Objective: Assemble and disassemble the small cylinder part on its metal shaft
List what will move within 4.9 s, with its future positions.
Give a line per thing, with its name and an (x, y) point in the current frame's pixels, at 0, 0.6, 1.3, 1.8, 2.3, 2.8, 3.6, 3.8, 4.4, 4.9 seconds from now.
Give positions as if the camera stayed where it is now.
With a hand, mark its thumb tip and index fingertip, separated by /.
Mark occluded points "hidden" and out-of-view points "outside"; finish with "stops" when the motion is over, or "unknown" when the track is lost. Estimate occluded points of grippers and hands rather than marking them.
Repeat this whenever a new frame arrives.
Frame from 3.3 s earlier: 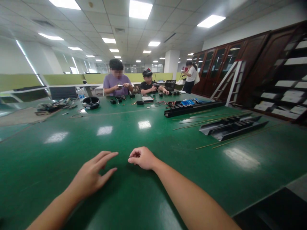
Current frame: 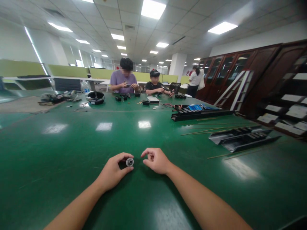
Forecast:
right hand: (145, 162)/(142, 158) (142, 166)/(141, 165) (142, 167)/(141, 165) (141, 168)/(140, 164) (140, 167)/(138, 156) (139, 169)/(136, 162) (139, 168)/(136, 165) (139, 168)/(137, 165) stops

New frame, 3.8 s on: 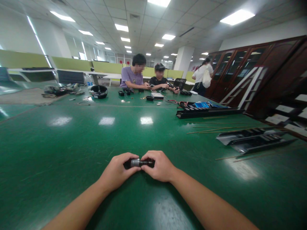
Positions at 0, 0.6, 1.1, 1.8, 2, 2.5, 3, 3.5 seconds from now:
left hand: (140, 168)/(140, 160) (139, 168)/(139, 160) (138, 168)/(139, 160) (138, 167)/(139, 158) (138, 166)/(139, 157) (137, 165)/(138, 157) (137, 164)/(137, 155) (136, 162)/(136, 153)
right hand: (143, 167)/(141, 163) (143, 167)/(142, 164) (144, 166)/(143, 164) (145, 165)/(144, 163) (145, 166)/(145, 163) (145, 164)/(146, 163) (146, 163)/(147, 161) (147, 161)/(148, 160)

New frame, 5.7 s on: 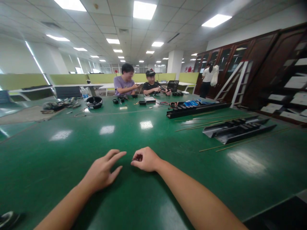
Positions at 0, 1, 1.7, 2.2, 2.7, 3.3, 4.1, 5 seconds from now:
small metal cylinder part on shaft: (7, 220) (7, 220) (7, 220) hidden hidden (124, 159) (126, 159) (127, 159)

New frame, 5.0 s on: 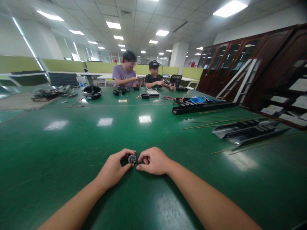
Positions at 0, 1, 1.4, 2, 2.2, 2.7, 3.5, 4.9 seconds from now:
right hand: (138, 169)/(140, 165) (139, 162)/(137, 158) (139, 163)/(137, 159) (139, 163)/(138, 160) (139, 163)/(138, 160) (139, 162)/(139, 160) (139, 162)/(140, 159) (142, 159)/(142, 157)

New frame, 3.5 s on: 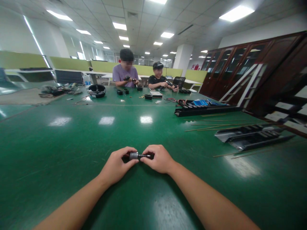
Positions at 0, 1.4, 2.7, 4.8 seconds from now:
left hand: (137, 161)/(138, 154) (136, 158)/(136, 151) (135, 156)/(136, 149) (119, 178)/(127, 162)
right hand: (142, 160)/(143, 158) (145, 158)/(145, 156) (147, 153)/(148, 153) (143, 163)/(143, 161)

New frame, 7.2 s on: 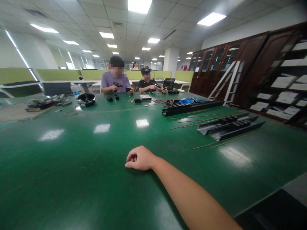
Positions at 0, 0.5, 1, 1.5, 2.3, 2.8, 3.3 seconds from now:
small metal cylinder part on shaft: hidden hidden (80, 157) (117, 155) (120, 158) stops

